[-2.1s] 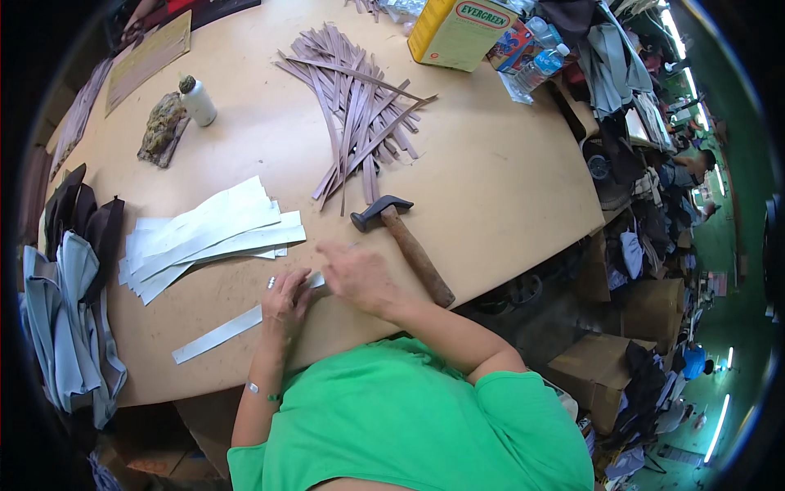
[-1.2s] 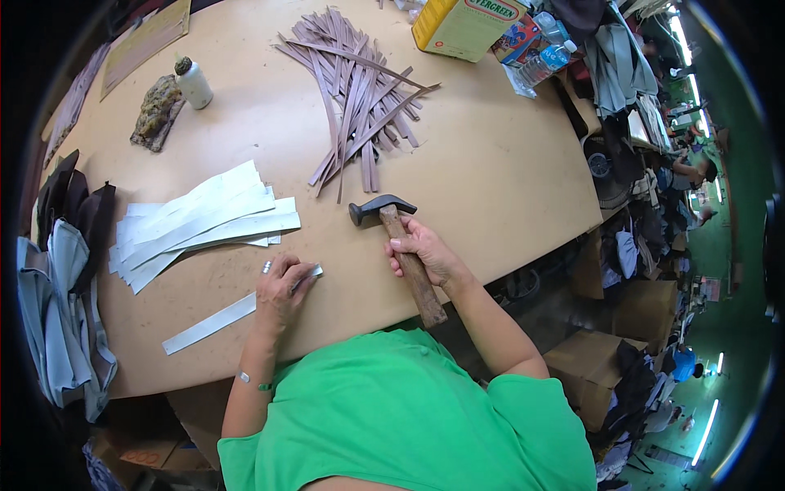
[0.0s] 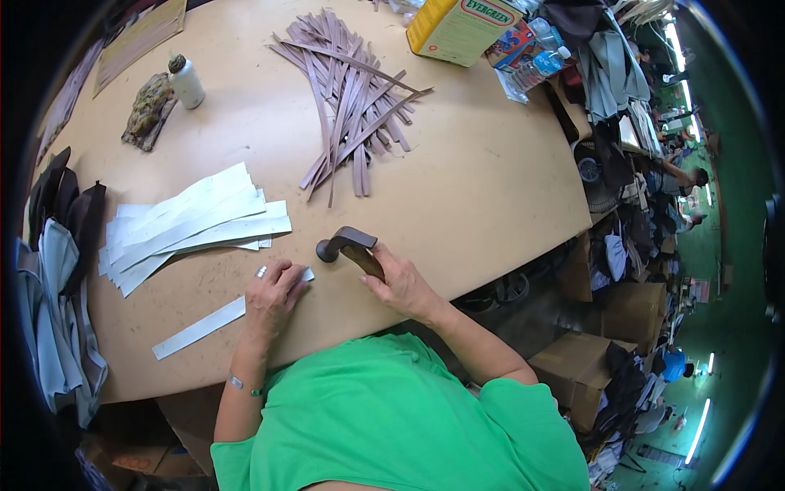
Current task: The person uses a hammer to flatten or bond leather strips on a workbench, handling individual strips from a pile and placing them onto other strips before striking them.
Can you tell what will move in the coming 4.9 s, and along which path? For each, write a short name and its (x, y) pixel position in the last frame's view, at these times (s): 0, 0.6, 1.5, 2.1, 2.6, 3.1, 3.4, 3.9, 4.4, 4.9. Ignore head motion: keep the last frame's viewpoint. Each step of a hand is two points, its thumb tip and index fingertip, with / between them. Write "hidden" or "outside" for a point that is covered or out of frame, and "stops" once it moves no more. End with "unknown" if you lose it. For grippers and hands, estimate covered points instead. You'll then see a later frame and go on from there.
hammer with wooden handle: (362, 255) (364, 257) (352, 273) (343, 274) (342, 270) (330, 280) (336, 278) (368, 280) (366, 281) (349, 291)
white and mauve leather strip: (231, 312) (233, 311) (233, 311) (234, 310) (234, 312) (226, 315) (228, 315) (245, 300) (247, 300) (237, 302)
left hand: (303, 284)/(298, 270) (306, 283)/(301, 268) (308, 275)/(305, 271) (302, 277)/(300, 273) (302, 281)/(299, 279) (288, 287)/(288, 280) (289, 287)/(285, 283) (313, 290)/(311, 284) (311, 290)/(309, 289) (296, 293)/(295, 290)
right hand: (364, 279)/(366, 244) (367, 281)/(367, 244) (364, 290)/(345, 252) (359, 289)/(335, 254) (357, 288)/(334, 252) (348, 292)/(321, 263) (352, 291)/(326, 261) (384, 292)/(356, 265) (385, 293)/(351, 269) (370, 296)/(334, 277)

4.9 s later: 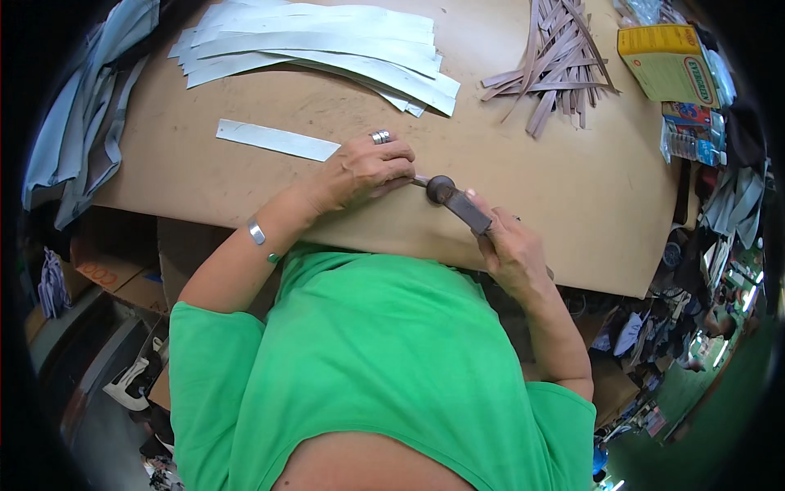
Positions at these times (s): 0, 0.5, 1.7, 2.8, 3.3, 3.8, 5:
hammer with wooden handle: (471, 214) (465, 206) (465, 213) (445, 194) (471, 204) (518, 197) (488, 201)
white and mauve leather strip: (329, 152) (313, 147) (339, 148) (307, 137) (326, 155) (366, 175) (351, 175)
left hand: (403, 180)/(407, 176) (389, 175)/(392, 168) (409, 185)/(414, 179) (379, 171)/(380, 164) (402, 179)/(402, 171) (446, 180)/(450, 172) (435, 175)/(437, 170)
right hand: (482, 231)/(469, 191) (477, 224)/(459, 181) (479, 231)/(461, 189) (458, 215)/(436, 174) (478, 222)/(461, 179) (503, 216)/(518, 175) (487, 221)/(497, 181)

